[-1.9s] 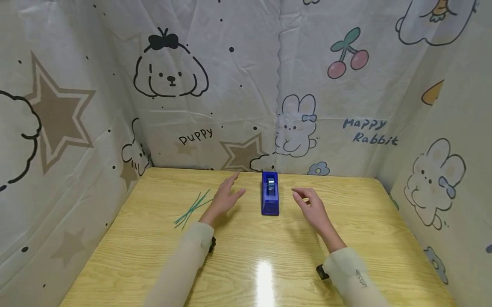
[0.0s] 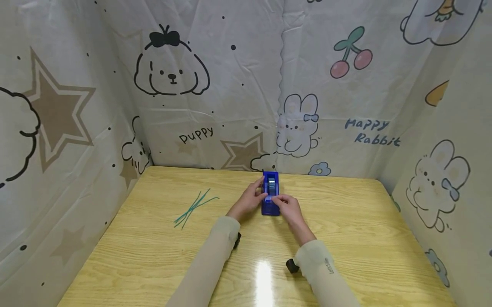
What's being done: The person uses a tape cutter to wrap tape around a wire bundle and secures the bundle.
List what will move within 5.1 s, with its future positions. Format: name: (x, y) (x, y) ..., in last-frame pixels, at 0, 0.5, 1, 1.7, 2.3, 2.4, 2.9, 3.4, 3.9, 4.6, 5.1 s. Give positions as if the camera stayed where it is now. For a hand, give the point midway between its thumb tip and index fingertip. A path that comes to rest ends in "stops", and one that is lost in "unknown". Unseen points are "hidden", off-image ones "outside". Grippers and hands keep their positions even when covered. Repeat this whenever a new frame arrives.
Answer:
clear tape strip: hidden hidden hidden (272, 193) (271, 194) (271, 194) (271, 194) (272, 195) (272, 198) (272, 201) (272, 204)
right hand: (271, 197) (271, 196) (272, 194) (272, 194) (272, 195) (272, 195) (272, 197) (272, 201) (271, 204) (270, 211) (271, 216)

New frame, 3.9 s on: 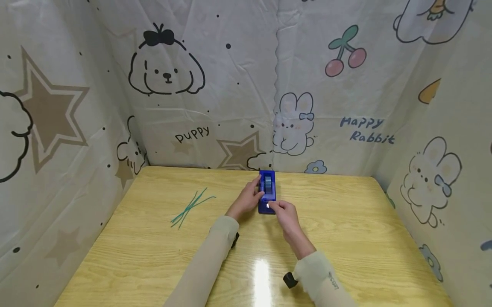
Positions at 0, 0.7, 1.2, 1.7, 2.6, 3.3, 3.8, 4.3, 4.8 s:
clear tape strip: (268, 196) (268, 199) (269, 202) (269, 205) (270, 210) (270, 214) (270, 218) (271, 220) (270, 224)
right hand: (268, 203) (266, 209) (268, 214) (268, 219) (268, 229) (268, 240) (268, 246) (270, 253) (269, 259)

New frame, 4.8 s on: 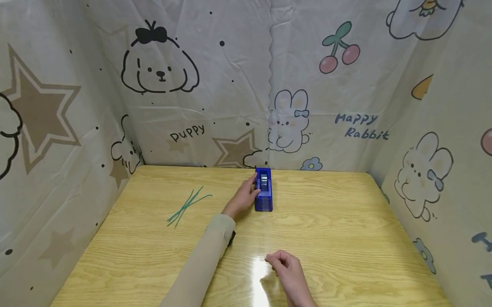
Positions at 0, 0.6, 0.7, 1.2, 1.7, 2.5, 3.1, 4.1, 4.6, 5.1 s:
left hand: (257, 179) (257, 179) (257, 179) (257, 179) (257, 179) (258, 179) (253, 183) (186, 192) (183, 201) (196, 203)

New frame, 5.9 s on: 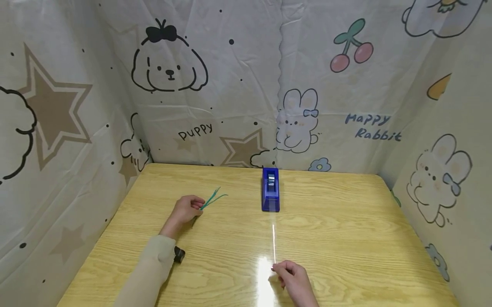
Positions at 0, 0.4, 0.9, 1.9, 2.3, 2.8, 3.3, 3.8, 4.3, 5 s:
green wire bundle: (204, 206) (208, 208) (209, 208) (210, 208) (211, 207) (212, 209) (211, 206) (215, 209) stops

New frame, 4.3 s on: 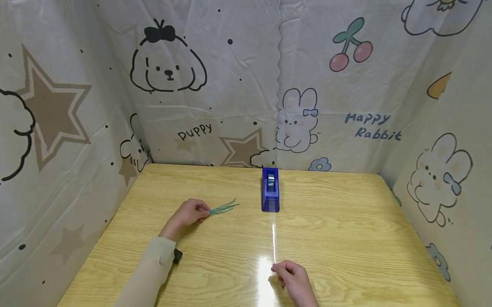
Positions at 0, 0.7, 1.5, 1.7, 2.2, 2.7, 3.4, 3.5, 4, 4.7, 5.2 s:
green wire bundle: (215, 211) (214, 210) (228, 215) (234, 219) (250, 226) (265, 234) (275, 242) (275, 243) (278, 248) (279, 250) (279, 255)
left hand: (210, 211) (210, 210) (222, 215) (227, 218) (242, 224) (255, 232) (264, 240) (265, 241) (267, 245) (266, 248) (266, 253)

